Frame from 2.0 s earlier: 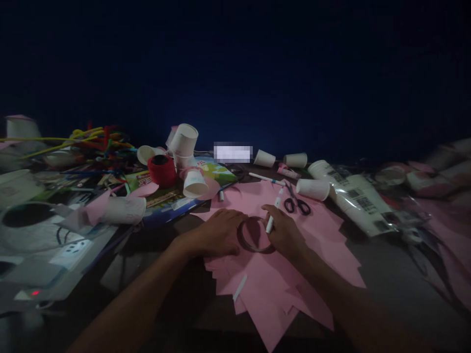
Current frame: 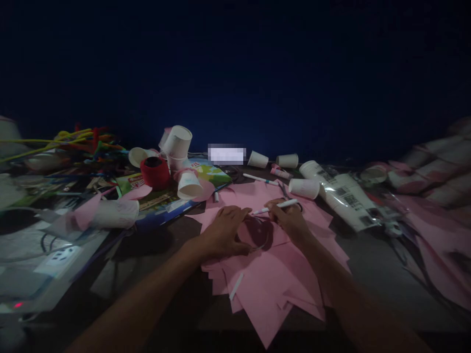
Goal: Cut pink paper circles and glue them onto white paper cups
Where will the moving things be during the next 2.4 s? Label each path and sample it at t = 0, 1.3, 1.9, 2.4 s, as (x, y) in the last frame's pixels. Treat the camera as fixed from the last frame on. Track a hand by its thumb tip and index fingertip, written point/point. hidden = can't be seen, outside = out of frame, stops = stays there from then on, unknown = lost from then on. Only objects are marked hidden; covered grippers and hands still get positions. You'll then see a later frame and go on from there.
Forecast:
white marker pen: (277, 206) (290, 222) (287, 265) (275, 264)
right hand: (268, 204)/(266, 207) (281, 220)/(278, 227) (276, 255)/(272, 259) (269, 262)/(256, 245)

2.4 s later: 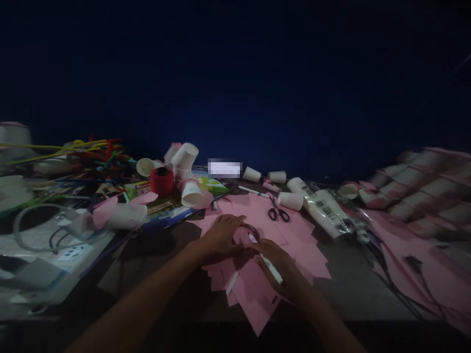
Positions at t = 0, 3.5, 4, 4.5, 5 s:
white marker pen: (266, 261) hidden (264, 201) (260, 199) (255, 204)
left hand: (247, 250)/(248, 219) (246, 241)/(254, 236) (261, 262)/(263, 238) (259, 253)/(259, 242) (275, 269)/(266, 241)

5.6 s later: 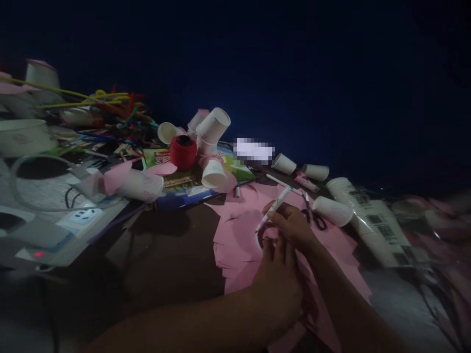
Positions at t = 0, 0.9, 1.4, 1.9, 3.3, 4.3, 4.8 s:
brown circular ring: (271, 238) (270, 236) (269, 236) (269, 237) (270, 236) (280, 219) (217, 220)
white marker pen: (273, 209) (284, 204) (278, 208) (270, 211) (283, 201) (302, 201) (288, 205)
left hand: (306, 295)/(297, 259) (299, 288)/(293, 251) (301, 284)/(293, 248) (300, 282)/(294, 246) (312, 297)/(294, 250) (278, 229)/(290, 220) (220, 234)/(233, 226)
right hand: (268, 212)/(264, 212) (275, 205)/(269, 199) (270, 212)/(266, 209) (265, 213)/(263, 214) (277, 202)/(277, 208) (296, 199)/(289, 191) (280, 212)/(281, 195)

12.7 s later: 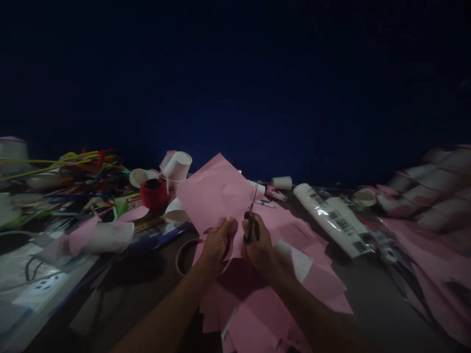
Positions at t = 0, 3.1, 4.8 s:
black-handled scissors: (250, 219) (245, 228) (245, 228)
right hand: (246, 221)/(244, 222) (239, 228)/(238, 228) (240, 229)/(239, 231)

